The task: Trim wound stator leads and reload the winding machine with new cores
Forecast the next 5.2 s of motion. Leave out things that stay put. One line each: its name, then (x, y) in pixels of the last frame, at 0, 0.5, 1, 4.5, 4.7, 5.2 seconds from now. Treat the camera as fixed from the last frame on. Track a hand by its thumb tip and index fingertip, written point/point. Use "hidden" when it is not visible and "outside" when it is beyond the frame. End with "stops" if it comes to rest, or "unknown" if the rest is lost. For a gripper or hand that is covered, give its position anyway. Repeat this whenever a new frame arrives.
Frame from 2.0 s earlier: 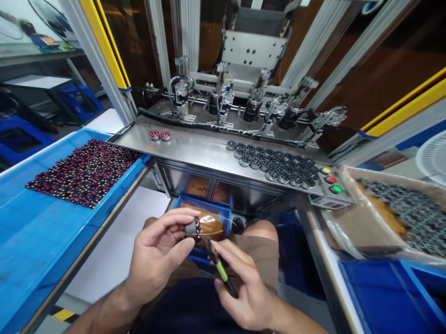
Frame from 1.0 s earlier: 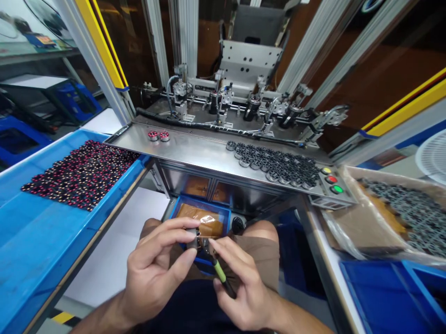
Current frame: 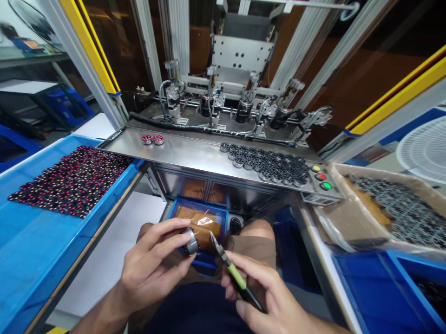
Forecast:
green and black wire cutters: (233, 271) (225, 280) (222, 276) (186, 149) stops
red-wire wound stator: (190, 241) (189, 243) (187, 241) (0, 206) stops
red-wire wound stator: (147, 140) (147, 140) (147, 140) (152, 169) (162, 207) (173, 230)
left hand: (185, 250)/(190, 237) (181, 252)/(183, 237) (179, 252)/(183, 238) (158, 174)/(134, 142) (167, 213)/(136, 177) (178, 235)/(151, 196)
right hand: (242, 302)/(223, 254) (237, 326)/(213, 261) (232, 322)/(206, 259) unknown

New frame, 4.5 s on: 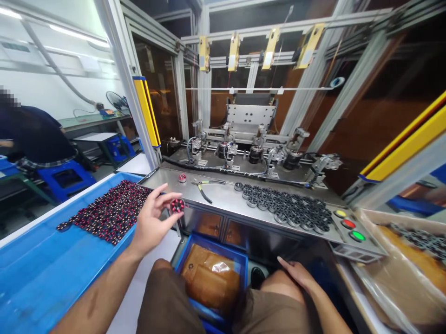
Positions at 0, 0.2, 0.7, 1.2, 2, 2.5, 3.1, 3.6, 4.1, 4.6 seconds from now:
red-wire wound stator: (177, 207) (184, 239) (190, 261) (207, 261) (210, 270) (209, 264) (207, 260) (214, 279) stops
left hand: (181, 210)/(168, 185) (185, 247)/(168, 213) (192, 270)/(177, 230) (203, 275)/(189, 234) (211, 291)/(196, 235) (210, 279)/(197, 233) (207, 275)/(199, 236) (220, 303)/(207, 244) (212, 298)/(204, 248) (215, 303)/(216, 265)

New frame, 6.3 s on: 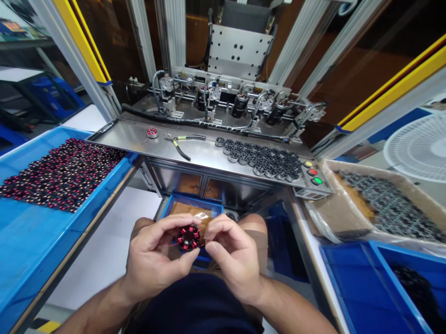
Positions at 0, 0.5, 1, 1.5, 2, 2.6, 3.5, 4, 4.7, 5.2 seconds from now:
red-wire wound stator: (189, 238) (187, 242) (189, 245) (196, 254) (198, 247) (196, 239) (198, 242) (200, 242) (200, 242) (204, 249)
left hand: (196, 246)/(194, 222) (194, 251)/(198, 227) (194, 254)/(194, 227) (206, 272)/(209, 238) (209, 263)/(200, 232) (201, 272)/(199, 215) (186, 265)/(190, 226) (202, 264)/(198, 235) (200, 257)/(192, 227) (195, 241)/(214, 252)
right hand: (208, 239)/(209, 240) (216, 241)/(210, 236) (213, 261)/(206, 259) (206, 288)/(198, 257) (220, 258)/(215, 254) (215, 239)/(210, 245) (217, 239)/(212, 246) (218, 238)/(215, 251) (212, 231)/(212, 245) (220, 253)/(213, 255)

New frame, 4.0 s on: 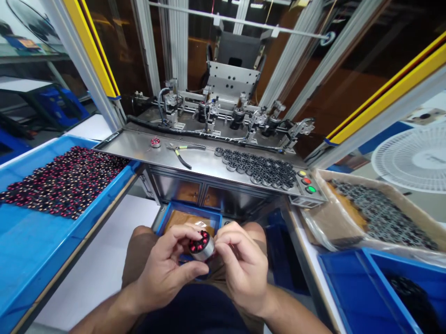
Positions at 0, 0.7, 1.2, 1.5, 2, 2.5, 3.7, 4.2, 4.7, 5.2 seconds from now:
red-wire wound stator: (202, 246) (201, 247) (206, 252) (204, 245) (203, 242) (205, 260) (200, 261) (206, 238) (205, 225) (202, 227)
left hand: (204, 267)/(200, 239) (201, 262)/(195, 231) (198, 244)/(214, 256) (200, 249)/(209, 246) (202, 256)/(204, 239) (197, 240)/(214, 261) (197, 227)/(218, 276) (203, 256)/(203, 218) (206, 241)/(200, 221) (200, 244)/(196, 224)
right hand: (219, 242)/(216, 254) (213, 235)/(213, 249) (221, 255)/(214, 257) (216, 268)/(239, 219) (220, 246)/(214, 245) (219, 248)/(209, 252) (218, 247)/(213, 254) (230, 231)/(229, 240) (222, 231)/(224, 246) (225, 233)/(201, 247)

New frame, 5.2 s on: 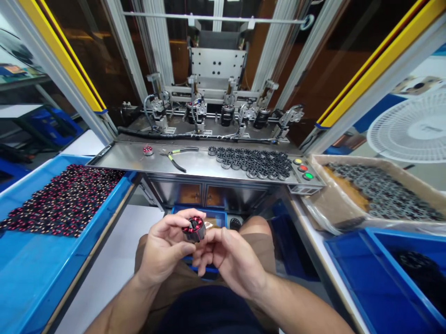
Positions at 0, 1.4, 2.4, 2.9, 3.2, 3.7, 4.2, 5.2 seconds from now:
green and black wire cutters: (175, 156) (175, 156) (175, 156) (175, 156) (175, 158) (211, 174) (215, 272) (206, 271)
red-wire wound stator: (195, 229) (201, 236) (189, 255) (147, 232) (138, 232) (155, 233) (182, 236) (176, 239)
left hand: (195, 246)/(189, 227) (199, 249)/(206, 228) (185, 264)/(194, 244) (152, 241)/(143, 222) (144, 242)/(133, 223) (160, 244)/(154, 221) (186, 246)/(183, 223) (173, 245)/(174, 233)
right hand: (217, 232)/(197, 249) (234, 232)/(233, 233) (205, 260)/(199, 260) (175, 166)/(176, 150) (172, 166)/(175, 154) (213, 177)/(200, 176) (217, 297)/(204, 250) (213, 291)/(194, 249)

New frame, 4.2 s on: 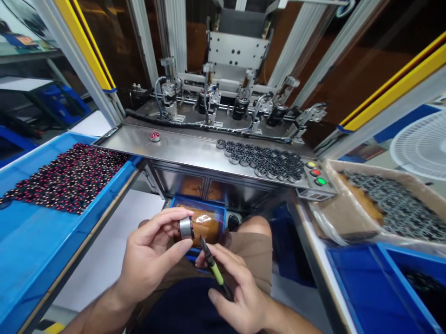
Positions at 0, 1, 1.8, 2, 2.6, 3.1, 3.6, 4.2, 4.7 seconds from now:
green and black wire cutters: (215, 268) (207, 266) (207, 264) (206, 265) (222, 248) (230, 279) (221, 278) (220, 268) (218, 240)
red-wire wound stator: (185, 228) (179, 230) (181, 237) (183, 242) (184, 238) (186, 236) (185, 240) (187, 237) (167, 232)
left hand: (189, 239)/(188, 215) (175, 236)/(178, 225) (176, 248)/(181, 236) (177, 252)/(184, 240) (180, 246)/(182, 228) (179, 242)/(186, 231) (174, 249)/(175, 235) (176, 248)/(177, 231) (161, 241)/(146, 220)
right hand: (214, 294)/(207, 246) (212, 287)/(197, 243) (212, 283)/(200, 239) (213, 284)/(199, 241) (224, 266)/(211, 230) (243, 332)/(219, 261) (235, 329)/(212, 260) (221, 304)/(201, 257) (221, 269)/(210, 228)

